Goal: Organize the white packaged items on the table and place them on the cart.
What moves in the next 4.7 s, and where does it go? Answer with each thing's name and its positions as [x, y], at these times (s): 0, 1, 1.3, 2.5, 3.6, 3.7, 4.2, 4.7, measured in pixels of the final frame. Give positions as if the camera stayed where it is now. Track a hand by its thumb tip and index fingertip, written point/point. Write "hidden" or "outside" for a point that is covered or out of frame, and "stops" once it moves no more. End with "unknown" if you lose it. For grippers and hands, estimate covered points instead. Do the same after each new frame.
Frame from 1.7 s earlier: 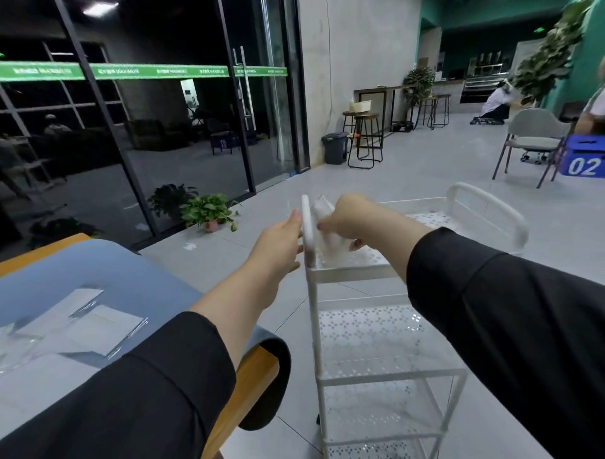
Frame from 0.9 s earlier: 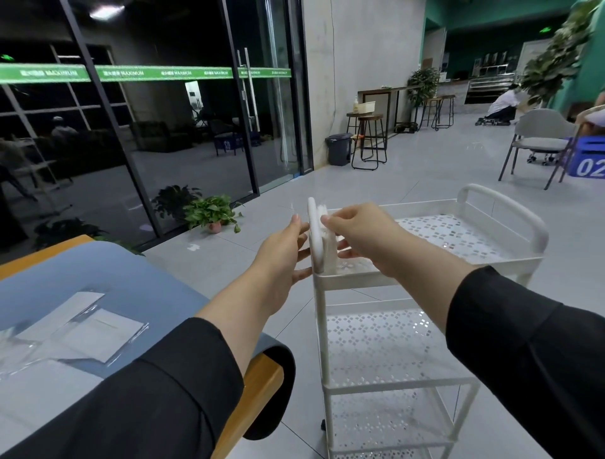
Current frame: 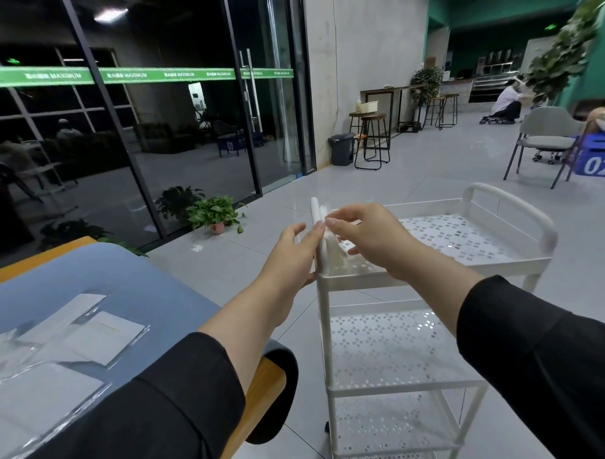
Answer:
left hand: [323, 219]/[316, 224] [363, 245]/[341, 199] [355, 255]/[343, 201] [312, 210]/[310, 212] [296, 219]/[323, 232] [292, 217]/[323, 229] [298, 214]/[328, 224] [302, 214]/[321, 222]
right hand: [327, 217]/[325, 219] [337, 225]/[331, 207] [339, 225]/[330, 202] [353, 217]/[347, 228] [327, 206]/[331, 235] [334, 210]/[339, 241] [325, 221]/[314, 228] [336, 213]/[342, 240]

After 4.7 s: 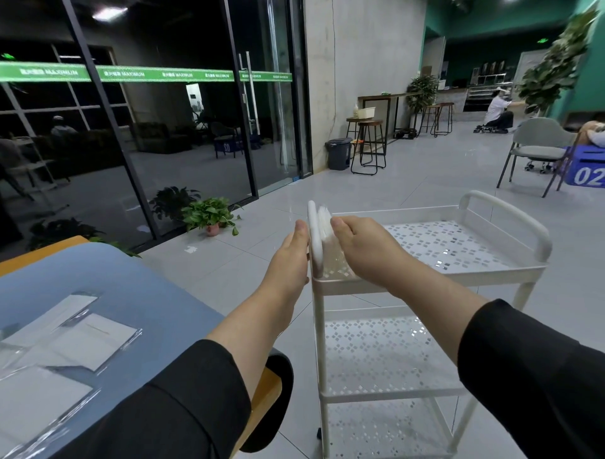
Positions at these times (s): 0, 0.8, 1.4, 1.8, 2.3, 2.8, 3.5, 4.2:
left hand: [301, 218]/[320, 226] [304, 204]/[318, 218] [315, 210]/[330, 223] [344, 236]/[330, 208] [352, 229]/[330, 207] [209, 199]/[203, 181] outside outside
right hand: [335, 217]/[341, 244] [336, 216]/[338, 246] [335, 211]/[328, 245] [343, 202]/[331, 223] [352, 197]/[344, 213] [254, 171]/[245, 171] outside outside

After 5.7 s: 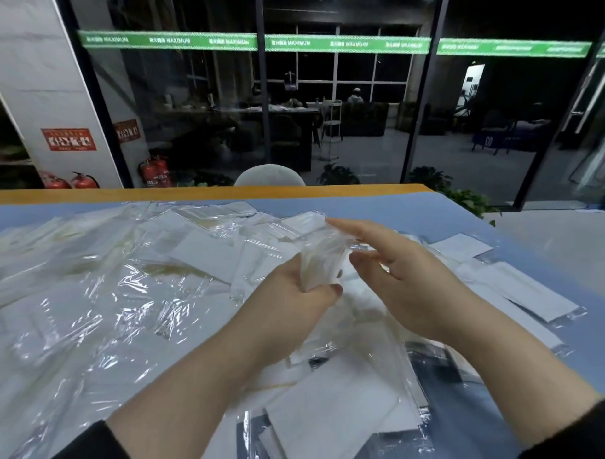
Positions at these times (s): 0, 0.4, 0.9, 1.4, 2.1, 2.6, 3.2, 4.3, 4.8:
stack of white wrapped packets: [323, 263] [303, 256] [327, 260] [297, 254] [347, 251] outside outside hidden hidden
left hand: [336, 280]/[345, 263] [312, 265]/[335, 267] [342, 285]/[340, 246] [329, 236]/[329, 248] [380, 257]/[396, 266] outside/[604, 348] [592, 324]/[599, 344] unknown
right hand: [354, 250]/[325, 220] [438, 247]/[436, 227] [469, 344]/[478, 303] [505, 254]/[495, 226] [366, 303]/[369, 267] outside outside unknown

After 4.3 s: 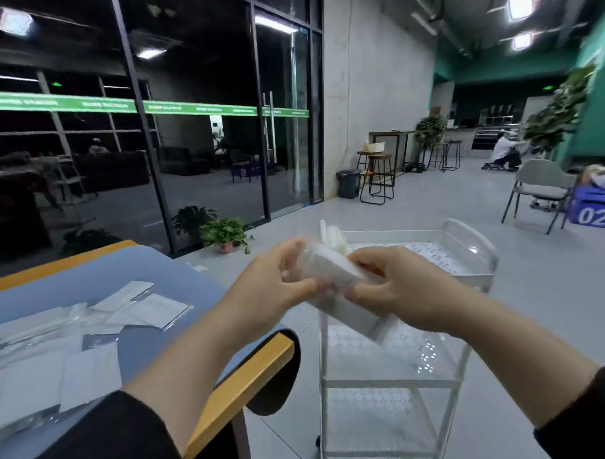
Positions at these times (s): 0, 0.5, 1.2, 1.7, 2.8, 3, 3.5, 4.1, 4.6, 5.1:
stack of white wrapped packets: [337, 238] [339, 251] [342, 261] [341, 261] [333, 253] [333, 251] [334, 245] [345, 248] [353, 250] [346, 248]
stack of white wrapped packets: [344, 289] [395, 230] [360, 255] [356, 255] [346, 249] [345, 246] [346, 240] [361, 246] [362, 249] [357, 245]
left hand: [330, 279]/[325, 249] [347, 243]/[328, 208] [345, 207]/[342, 221] [354, 213]/[344, 231] [320, 232]/[323, 226] [322, 231]/[326, 225] [322, 231]/[326, 224] [375, 267]/[357, 223] [355, 268]/[355, 223] [349, 259]/[354, 212]
right hand: [344, 290]/[349, 291] [395, 225]/[404, 228] [361, 228]/[365, 247] [362, 237]/[360, 244] [328, 268]/[342, 220] [328, 263]/[341, 219] [329, 253]/[345, 217] [367, 239]/[362, 247] [368, 237]/[356, 239] [367, 235]/[359, 233]

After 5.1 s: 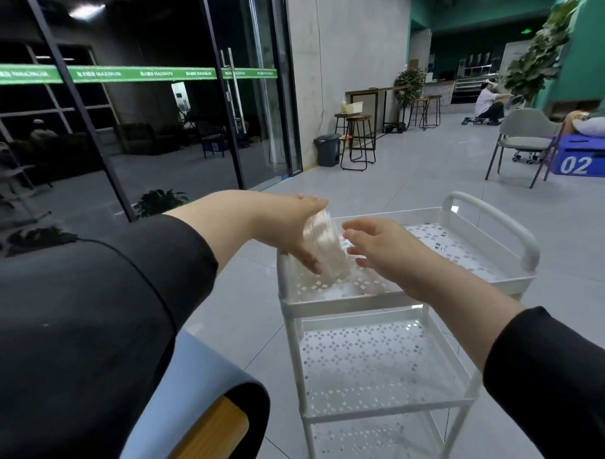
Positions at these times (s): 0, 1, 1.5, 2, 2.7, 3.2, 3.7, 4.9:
stack of white wrapped packets: [320, 244] [302, 252] [299, 250] [301, 246] [301, 242] [300, 244] [303, 247] [321, 236]
stack of white wrapped packets: [334, 246] [324, 251] [319, 248] [320, 244] [318, 241] [317, 243] [325, 245] [336, 243]
left hand: [322, 270]/[326, 196] [264, 233]/[276, 242] [299, 272]/[291, 243] [312, 260]/[302, 249] [315, 256]/[297, 248] [315, 256]/[293, 248] [249, 215]/[264, 207] [334, 258]/[321, 222]
right hand: [346, 229]/[336, 226] [323, 238]/[334, 220] [316, 259]/[332, 219] [323, 254]/[331, 220] [319, 244]/[327, 222] [317, 256]/[324, 227] [334, 224]/[334, 216] [341, 224]/[329, 227]

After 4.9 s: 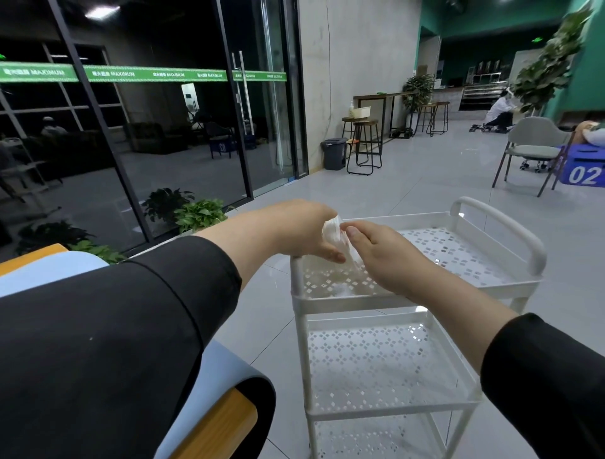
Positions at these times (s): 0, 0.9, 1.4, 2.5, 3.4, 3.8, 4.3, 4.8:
left hand: [344, 258]/[331, 223] outside outside outside outside outside outside outside
right hand: [351, 225]/[339, 228] outside outside outside outside outside outside outside

